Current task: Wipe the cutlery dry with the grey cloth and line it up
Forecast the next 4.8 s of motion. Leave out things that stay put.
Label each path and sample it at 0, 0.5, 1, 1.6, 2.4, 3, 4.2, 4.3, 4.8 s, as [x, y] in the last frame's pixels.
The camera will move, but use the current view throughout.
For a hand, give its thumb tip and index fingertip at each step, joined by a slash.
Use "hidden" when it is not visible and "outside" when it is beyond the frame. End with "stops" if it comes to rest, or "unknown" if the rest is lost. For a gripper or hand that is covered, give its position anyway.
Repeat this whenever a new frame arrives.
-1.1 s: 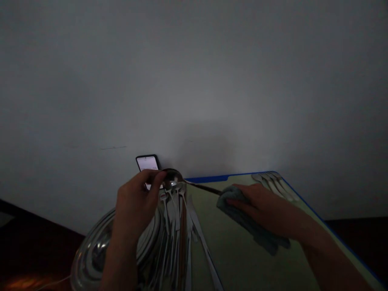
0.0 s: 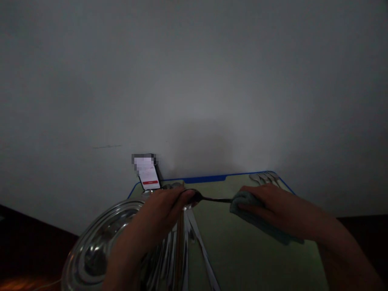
grey cloth: [262, 218] [246, 225] [239, 219] [239, 214] [257, 220] [242, 229] [256, 228] [261, 224] [258, 226]
left hand: [193, 195]/[196, 204] [211, 197]/[208, 208] [214, 194]/[208, 214] [207, 204]/[206, 213] [191, 188]/[192, 191] [209, 201]/[203, 217] [200, 200]/[200, 217] [194, 198]/[196, 208] [211, 214]/[211, 200]
right hand: [239, 206]/[243, 212] [229, 208]/[236, 215] [228, 209]/[230, 214] [229, 213]/[223, 211] [232, 206]/[238, 208] [218, 211]/[223, 215] [228, 211]/[233, 214] [232, 207]/[238, 212] [231, 206]/[240, 215]

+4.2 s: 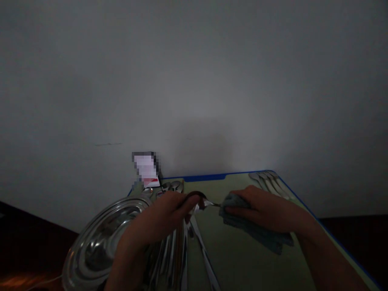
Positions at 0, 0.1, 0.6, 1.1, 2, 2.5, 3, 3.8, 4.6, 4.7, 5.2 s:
grey cloth: [255, 226] [260, 223] [257, 224] [266, 226] [256, 228] [252, 232] [255, 232] [257, 229] [262, 225] stops
left hand: [200, 198]/[199, 215] [194, 196]/[196, 206] [210, 212]/[210, 198] [201, 205]/[199, 206] [205, 211]/[200, 215] [212, 215]/[205, 218] [213, 214]/[206, 218] [210, 212]/[202, 216] [205, 209]/[199, 215] [209, 211]/[203, 216] [205, 209]/[200, 213]
right hand: [227, 209]/[232, 213] [231, 205]/[237, 210] [230, 204]/[239, 213] [235, 208]/[240, 214] [228, 212]/[233, 214] [226, 216]/[230, 218] [228, 216]/[233, 219] [229, 213]/[233, 217] [234, 210]/[237, 213] stops

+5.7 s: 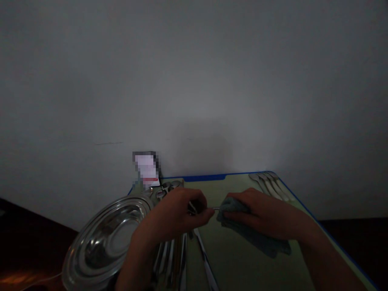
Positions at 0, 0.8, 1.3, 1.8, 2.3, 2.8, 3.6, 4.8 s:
left hand: [212, 213]/[206, 214] [203, 208]/[196, 211] [208, 211]/[201, 213] stops

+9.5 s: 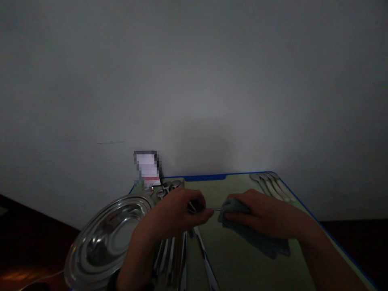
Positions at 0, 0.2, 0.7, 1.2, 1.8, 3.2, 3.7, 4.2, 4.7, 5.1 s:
grey cloth: [251, 229] [251, 229] [251, 229] [251, 229] [251, 229] [260, 230] [259, 220] [247, 223] [251, 237] [246, 233]
steel spoon: [218, 209] [218, 209] [218, 209] [218, 209] [218, 209] [218, 208] [223, 200] [215, 201] [200, 189] [236, 213]
left hand: [212, 213]/[205, 215] [212, 212]/[204, 214] [213, 213]/[205, 214] [212, 213]/[205, 215] [212, 212]/[205, 214] [203, 214]/[202, 207] [210, 194]/[209, 191] [202, 185]/[204, 191] [178, 178]/[180, 182] [219, 190]/[218, 197]
right hand: [227, 216]/[231, 217] [227, 217]/[231, 217] [227, 216]/[231, 217] [227, 216]/[230, 216] [227, 215]/[229, 215] [234, 215]/[232, 214] [236, 207]/[239, 212] [223, 206]/[229, 212] [233, 222]/[232, 216] [243, 214]/[236, 219]

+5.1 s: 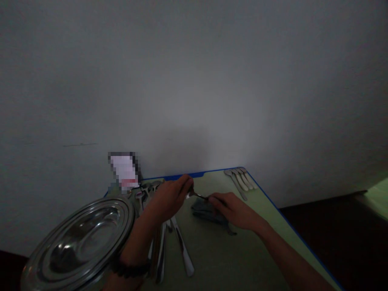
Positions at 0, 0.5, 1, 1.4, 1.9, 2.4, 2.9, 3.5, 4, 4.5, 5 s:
grey cloth: [210, 215] [210, 215] [210, 215] [210, 215] [210, 215] [210, 215] [210, 215] [210, 215] [207, 211] [206, 192] [213, 188]
steel spoon: [204, 198] [229, 182] [228, 182] [235, 180] [234, 179] [235, 184] stops
steel table knife: [180, 236] [180, 236] [180, 236] [180, 236] [180, 236] [180, 236] [180, 236] [182, 239] [186, 220] [185, 214] [186, 206]
left hand: [191, 182]/[192, 189] [205, 205]/[205, 201] [204, 210]/[204, 209] [204, 210]/[203, 209] [204, 210]/[203, 209] [196, 206]/[196, 206] [180, 222]/[179, 220] [188, 244]/[185, 230] [188, 231]/[190, 215] [186, 218]/[187, 215] [187, 216]/[184, 204]
right hand: [211, 200]/[207, 206] [237, 193]/[230, 184] [234, 192]/[225, 183] [244, 190]/[235, 180] [242, 188]/[236, 183] [220, 190]/[216, 184] [200, 203]/[199, 199] [201, 200]/[200, 200] [203, 212]/[205, 195] [210, 191]/[205, 188] [219, 189]/[214, 185]

